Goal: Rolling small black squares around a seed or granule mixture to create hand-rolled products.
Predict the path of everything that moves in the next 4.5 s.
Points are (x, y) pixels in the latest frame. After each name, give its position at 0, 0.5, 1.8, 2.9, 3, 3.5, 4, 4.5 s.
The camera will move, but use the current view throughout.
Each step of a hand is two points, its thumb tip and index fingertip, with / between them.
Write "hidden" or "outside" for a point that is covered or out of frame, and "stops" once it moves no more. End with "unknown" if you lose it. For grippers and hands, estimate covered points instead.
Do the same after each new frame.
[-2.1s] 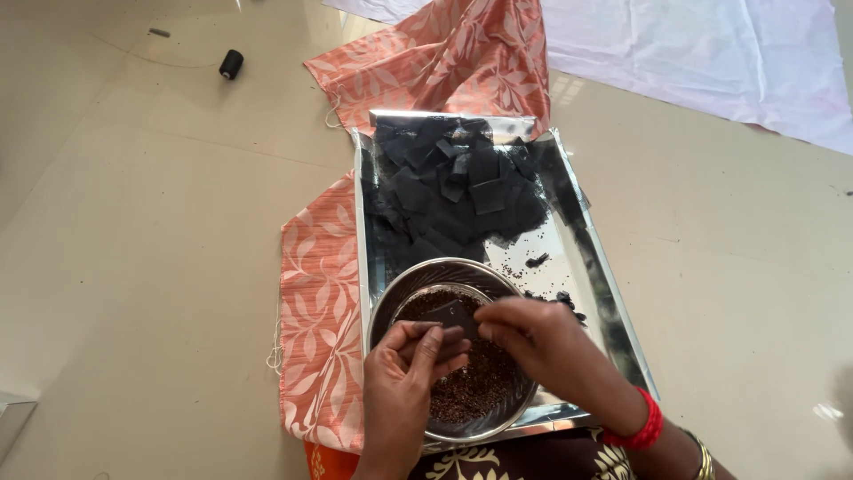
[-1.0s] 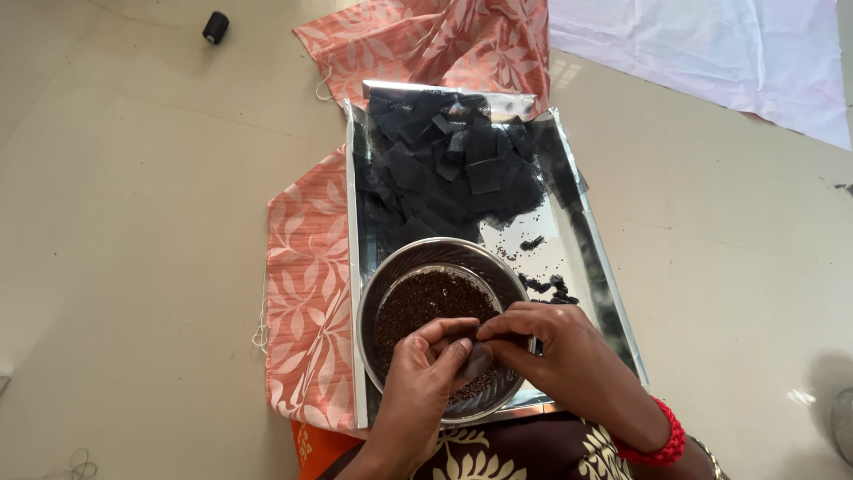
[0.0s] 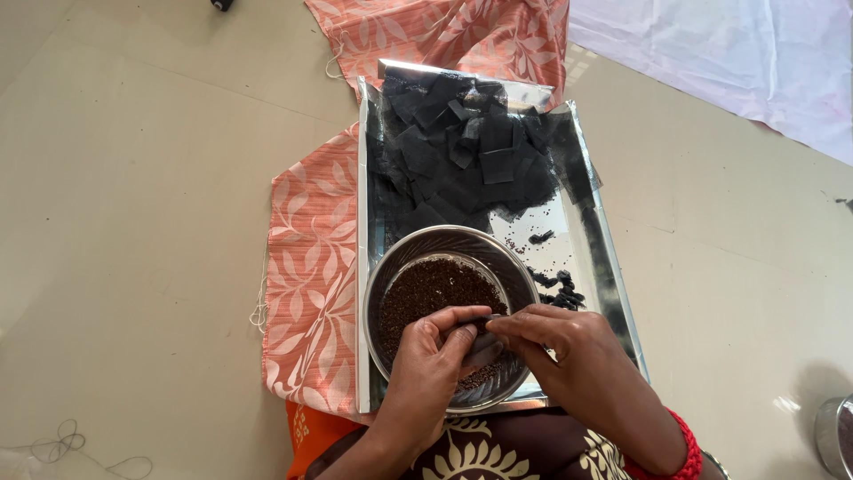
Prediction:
small black square wrapper: (482, 341) (487, 341) (489, 337) (494, 349) (493, 351) (493, 346) (502, 328) (509, 326)
left hand: (474, 322)/(495, 312) (471, 321)/(493, 312) (475, 329)/(488, 321) (476, 339)/(488, 339) (476, 341)/(488, 341) (484, 332)/(494, 332) (490, 342)/(495, 338) (504, 336)/(502, 320)
right hand: (509, 343)/(489, 325) (521, 333)/(507, 297) (506, 330)/(492, 316) (520, 365)/(502, 343) (518, 362)/(507, 345) (514, 347)/(505, 336) (521, 335)/(515, 326) (518, 346)/(513, 327)

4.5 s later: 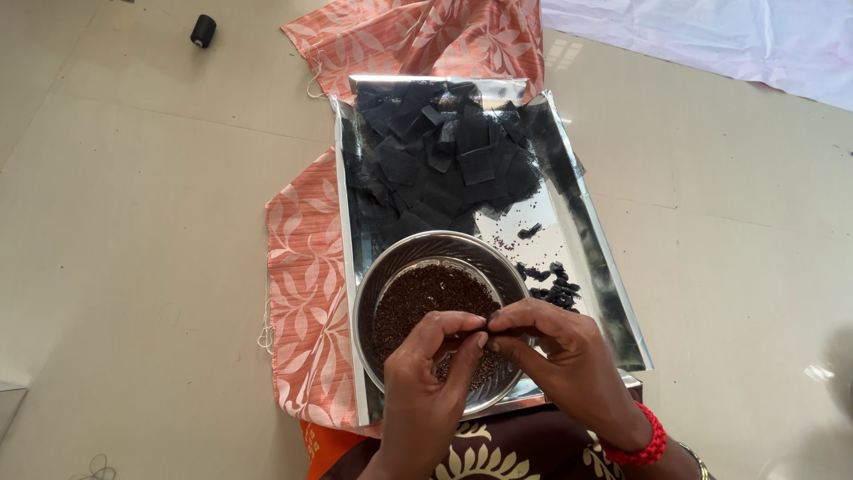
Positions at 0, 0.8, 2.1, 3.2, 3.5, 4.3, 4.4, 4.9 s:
small black square wrapper: (488, 329) (498, 325) (496, 339) (489, 351) (501, 353) (492, 379) (493, 369) (461, 372)
left hand: (481, 340)/(479, 324) (481, 333)/(480, 292) (481, 339)/(487, 330) (483, 347)/(483, 339) (490, 357)/(491, 350) (482, 377)/(476, 372) (482, 378)/(481, 367) (453, 366)/(446, 357)
right hand: (501, 347)/(494, 329) (509, 341)/(497, 320) (503, 356)/(489, 331) (512, 361)/(478, 317) (505, 369)/(527, 366) (498, 386)/(508, 380) (494, 368)/(504, 385) (480, 389)/(473, 346)

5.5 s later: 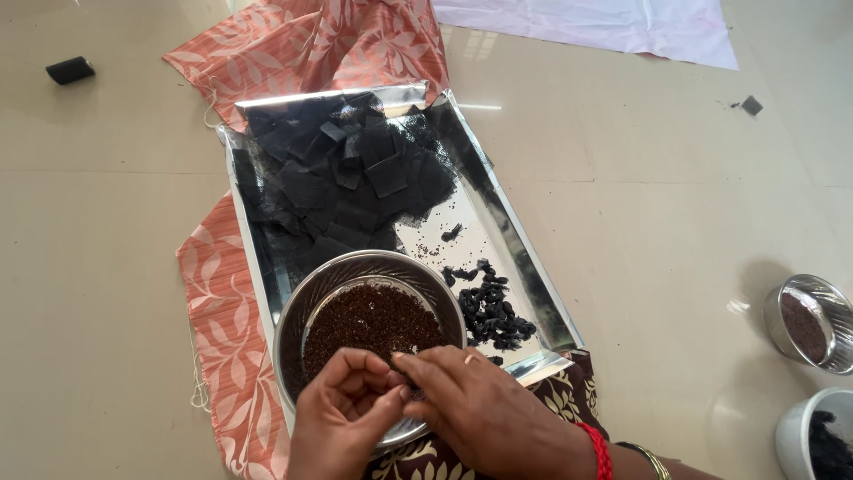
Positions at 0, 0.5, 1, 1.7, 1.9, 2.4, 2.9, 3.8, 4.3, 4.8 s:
small black square wrapper: (412, 389) (432, 402) (445, 376) (457, 390) hidden hidden hidden hidden hidden hidden
small black square wrapper: hidden hidden hidden hidden hidden hidden (373, 212) (373, 344) (369, 346) (399, 357)
left hand: (400, 393)/(389, 374) (423, 410)/(410, 396) (442, 396)/(428, 345) (449, 396)/(444, 378) (455, 400)/(441, 350) (429, 388)/(427, 370) (420, 382)/(424, 367) (358, 339)/(370, 328) (346, 345)/(364, 330) (378, 349)/(397, 335)
right hand: (416, 403)/(413, 370) (437, 403)/(458, 422) (465, 371)/(470, 405) (462, 402)/(470, 397) (493, 374)/(504, 372) (358, 238)/(332, 203) (368, 218)/(371, 209) (384, 330)/(379, 314) (425, 351)/(418, 341) (429, 342)/(418, 335)

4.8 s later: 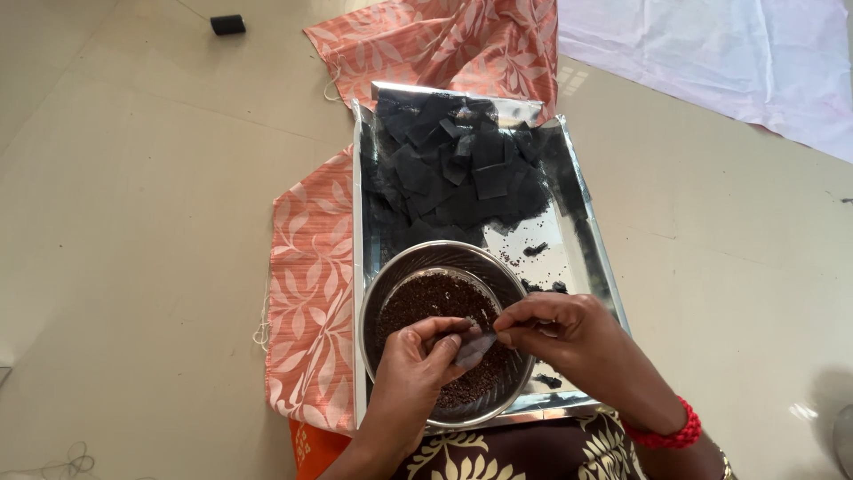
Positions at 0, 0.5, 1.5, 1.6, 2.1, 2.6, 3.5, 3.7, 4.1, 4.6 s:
small black square wrapper: (475, 345) (472, 344) (473, 346) (474, 349) (474, 353) (476, 357) (475, 370) (477, 370) (475, 357) (485, 344)
left hand: (457, 332)/(473, 325) (461, 335)/(479, 327) (453, 336)/(469, 326) (452, 335)/(470, 330) (461, 343)/(476, 338) (461, 347)/(477, 343) (459, 360)/(472, 359) (466, 363)/(476, 362) (471, 353)/(469, 329) (468, 358)/(475, 346)
right hand: (509, 339)/(498, 329) (500, 344)/(481, 330) (525, 341)/(508, 323) (526, 343)/(507, 317) (508, 363)/(480, 344) (501, 374)/(481, 352) (503, 388)/(481, 363) (498, 381)/(483, 365) (499, 361)/(489, 351) (504, 352)/(498, 341)

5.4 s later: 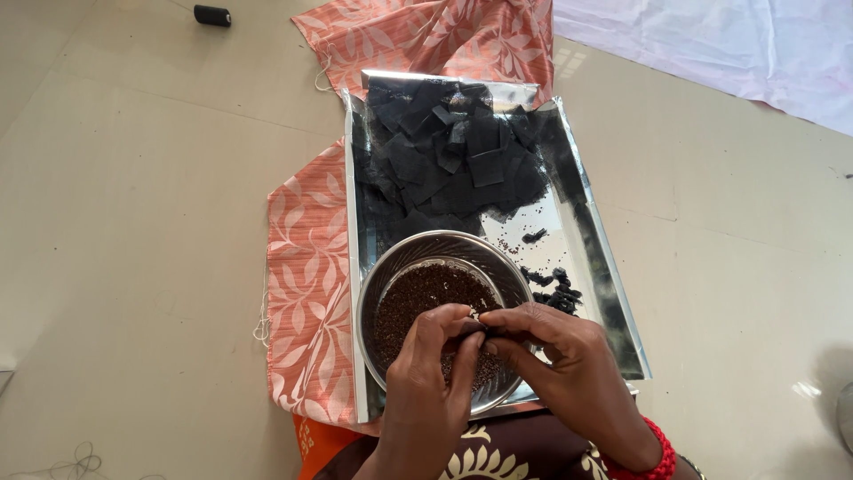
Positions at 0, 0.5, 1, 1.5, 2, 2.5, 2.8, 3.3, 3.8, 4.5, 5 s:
small black square wrapper: (482, 331) (491, 338) (494, 344) (488, 338) (486, 346) (493, 345) (467, 347) (503, 361) (485, 359) (492, 366) (494, 369)
left hand: (475, 339)/(463, 312) (480, 350)/(485, 342) (484, 347)/(488, 333) (478, 346)/(487, 331) (477, 352)/(481, 337) (481, 357)/(474, 349) (472, 346)/(462, 332) (497, 371)/(485, 359) (481, 360)/(477, 345) (486, 369)/(474, 353) (487, 367)/(474, 353)
right hand: (497, 348)/(486, 315) (510, 346)/(503, 329) (501, 350)/(488, 333) (494, 352)/(482, 333) (496, 352)/(487, 342) (506, 349)/(500, 334) (490, 372)/(460, 329) (509, 363)/(513, 389) (514, 391)/(493, 338) (496, 363)/(513, 386) (504, 380)/(503, 360)

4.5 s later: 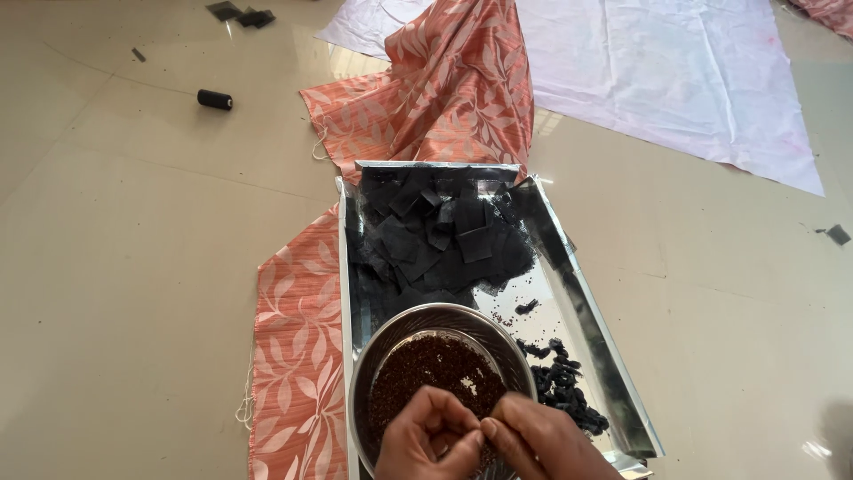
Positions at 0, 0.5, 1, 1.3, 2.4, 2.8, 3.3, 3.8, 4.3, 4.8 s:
small black square wrapper: (482, 431) (484, 433) (485, 433) (461, 422) (477, 444) (489, 453) (475, 442) (496, 448) hidden hidden
left hand: (476, 435)/(464, 417) (477, 434)/(463, 418) (479, 438)/(470, 428) (458, 426)/(449, 404) (472, 442)/(458, 416) (482, 453)/(471, 443) (469, 443)/(455, 422) (488, 447)/(479, 444) (482, 447)/(487, 438) (483, 467)/(481, 458)
right hand: (486, 429)/(504, 453) (495, 445)/(493, 423) (498, 428)/(511, 456) (479, 446)/(462, 399) (482, 446)/(465, 427) (493, 447)/(510, 457) (485, 459)/(471, 419) (505, 443)/(520, 462) (573, 429)/(575, 413) (513, 291)/(513, 278)

